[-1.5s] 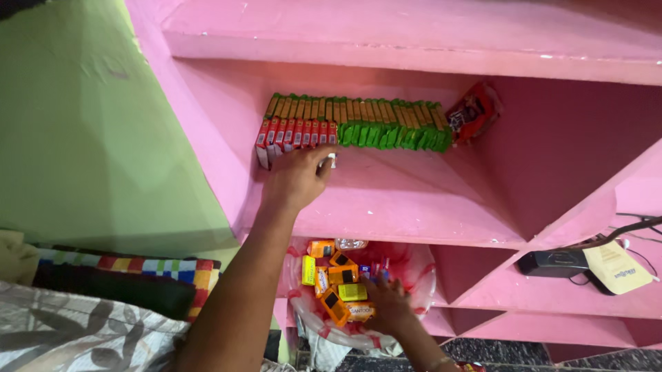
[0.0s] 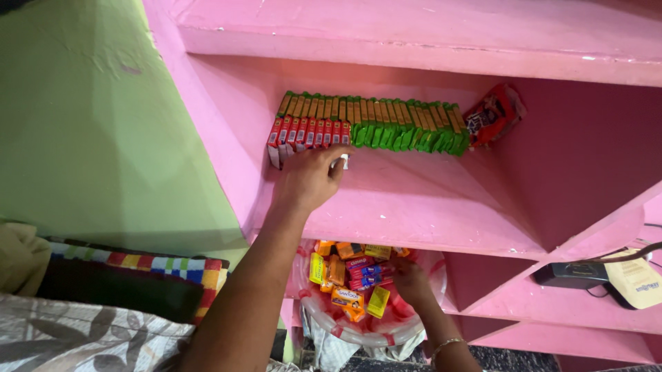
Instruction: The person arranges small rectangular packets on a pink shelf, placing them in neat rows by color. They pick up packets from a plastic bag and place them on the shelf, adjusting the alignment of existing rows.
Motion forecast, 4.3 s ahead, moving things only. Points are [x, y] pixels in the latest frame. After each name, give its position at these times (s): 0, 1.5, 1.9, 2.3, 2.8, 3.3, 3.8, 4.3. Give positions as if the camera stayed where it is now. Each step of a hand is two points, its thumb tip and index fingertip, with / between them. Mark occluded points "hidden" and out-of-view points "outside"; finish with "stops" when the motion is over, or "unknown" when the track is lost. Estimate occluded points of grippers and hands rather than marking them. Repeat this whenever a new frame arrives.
small yellow packet: [379, 302] [365, 298] [363, 309] [362, 171] [353, 151] stops
left hand: [343, 161]/[350, 152] [341, 162]/[349, 152] [342, 163]/[349, 153] [340, 167]/[352, 154] [341, 169]/[348, 159] [343, 172]/[351, 170] [347, 180]/[357, 175] [342, 180]/[349, 176]
right hand: [395, 270]/[389, 264] [370, 324]/[367, 278] [369, 345]/[360, 279] [357, 192]/[369, 154] [353, 172]/[364, 150] [361, 171]/[362, 156] [362, 173]/[365, 152] [372, 212]/[380, 199]

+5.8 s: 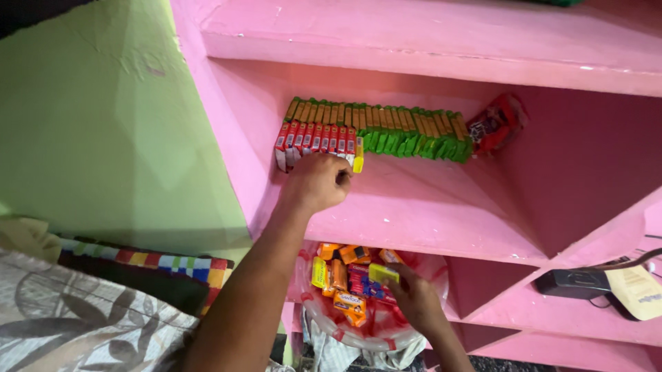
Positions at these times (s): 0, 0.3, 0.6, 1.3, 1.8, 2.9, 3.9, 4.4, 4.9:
small yellow packet: [384, 275] [389, 295] [395, 287] [419, 233] [387, 197] [369, 154] stops
left hand: [345, 178]/[349, 175] [349, 178]/[353, 174] [348, 178]/[352, 173] [348, 178]/[351, 175] [348, 179]/[351, 178] [350, 180]/[353, 178] [353, 179]/[355, 174] [349, 172]/[359, 171] [349, 181]/[338, 186]
right hand: [387, 284]/[391, 267] [397, 308]/[392, 287] [405, 305]/[405, 278] [423, 258]/[437, 224] [389, 220]/[391, 195] [369, 172]/[375, 144] [366, 170]/[370, 150] [363, 170]/[367, 149] [360, 169]/[368, 145]

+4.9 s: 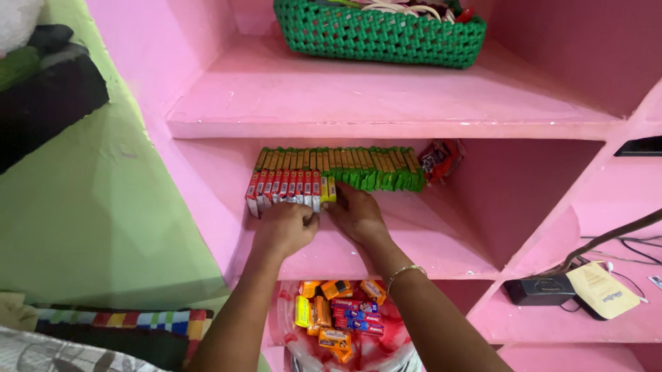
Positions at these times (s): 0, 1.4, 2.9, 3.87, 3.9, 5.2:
left hand: [316, 218]/[307, 224] [288, 233]/[262, 211] [293, 235]/[280, 215] [299, 232]/[288, 215] [299, 232]/[288, 215] [326, 192]/[319, 177]

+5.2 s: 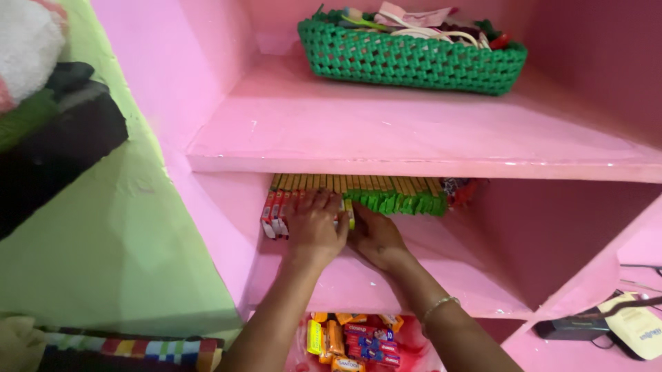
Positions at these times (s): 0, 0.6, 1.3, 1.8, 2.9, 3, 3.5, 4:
left hand: [344, 214]/[336, 198] [347, 215]/[334, 197] [352, 221]/[351, 202] [356, 225]/[355, 215] [355, 227]/[353, 217] stops
right hand: [345, 232]/[350, 202] [350, 235]/[356, 203] [354, 222]/[352, 207] [392, 217]/[392, 204] [406, 202]/[413, 199] [406, 202]/[414, 200] [400, 199]/[404, 191] [412, 219]/[413, 216]

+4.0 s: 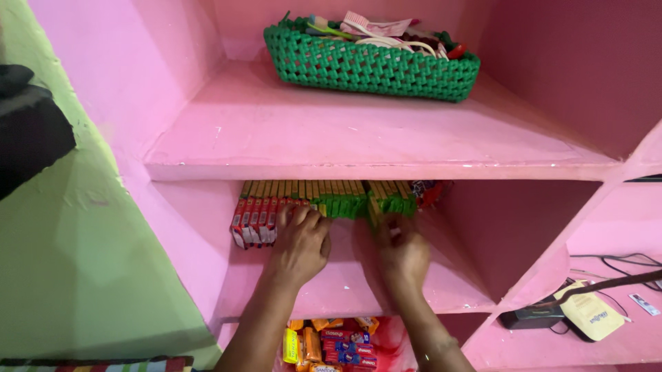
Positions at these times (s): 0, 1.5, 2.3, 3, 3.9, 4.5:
green and gold packet: [373, 210] [373, 207] [377, 203] [370, 206] [392, 248] [378, 220]
left hand: [325, 235]/[325, 223] [377, 249]/[380, 248] [362, 216]/[364, 211] [370, 202]/[361, 191] [390, 254]/[388, 238] [379, 232]/[375, 218]
right hand: [383, 223]/[384, 220] [382, 206]/[377, 192] [383, 206]/[390, 186] [383, 207]/[383, 195] [411, 226]/[408, 203] [384, 209]/[381, 191]

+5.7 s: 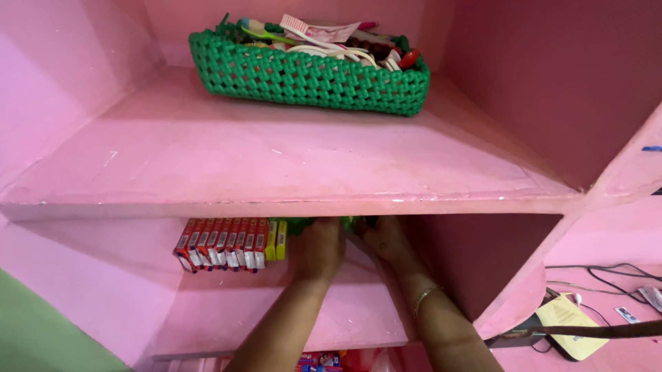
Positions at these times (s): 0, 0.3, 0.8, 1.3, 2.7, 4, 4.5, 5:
green and gold packet: [348, 224] [350, 224] [350, 224] [358, 244] [360, 238] [346, 238] [349, 234] [352, 230]
left hand: [337, 231]/[337, 218] [338, 223]/[339, 220] [335, 220]/[340, 211] [347, 246]/[358, 219] [369, 242]/[363, 214] [346, 231]/[340, 222] [350, 232]/[348, 220] [345, 229]/[341, 219]
right hand: [360, 226]/[363, 205] [359, 217]/[362, 205] [355, 220]/[359, 206] [363, 270]/[375, 260] [366, 225]/[367, 211] [357, 233]/[357, 211] [369, 229]/[370, 212] [370, 227]/[371, 213]

